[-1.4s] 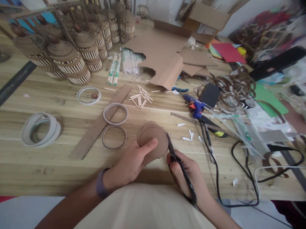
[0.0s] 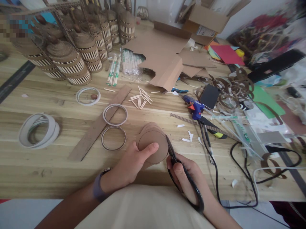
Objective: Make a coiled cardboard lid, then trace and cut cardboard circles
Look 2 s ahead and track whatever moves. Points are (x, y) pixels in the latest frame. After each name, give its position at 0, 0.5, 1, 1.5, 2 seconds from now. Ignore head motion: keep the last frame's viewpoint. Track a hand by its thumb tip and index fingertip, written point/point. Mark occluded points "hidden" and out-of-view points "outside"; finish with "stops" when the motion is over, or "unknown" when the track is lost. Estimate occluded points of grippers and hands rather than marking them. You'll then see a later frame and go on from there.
black scissors: (182, 166) (183, 167) (184, 169) (186, 171) (186, 173)
left hand: (160, 141)/(159, 134) (160, 142)/(158, 137) (160, 143)/(159, 140) (161, 146)/(159, 143) unknown
right hand: (176, 163)/(172, 173) (174, 164)/(172, 175) (175, 167)/(175, 177) (177, 169)/(178, 179) (176, 172)/(178, 181)

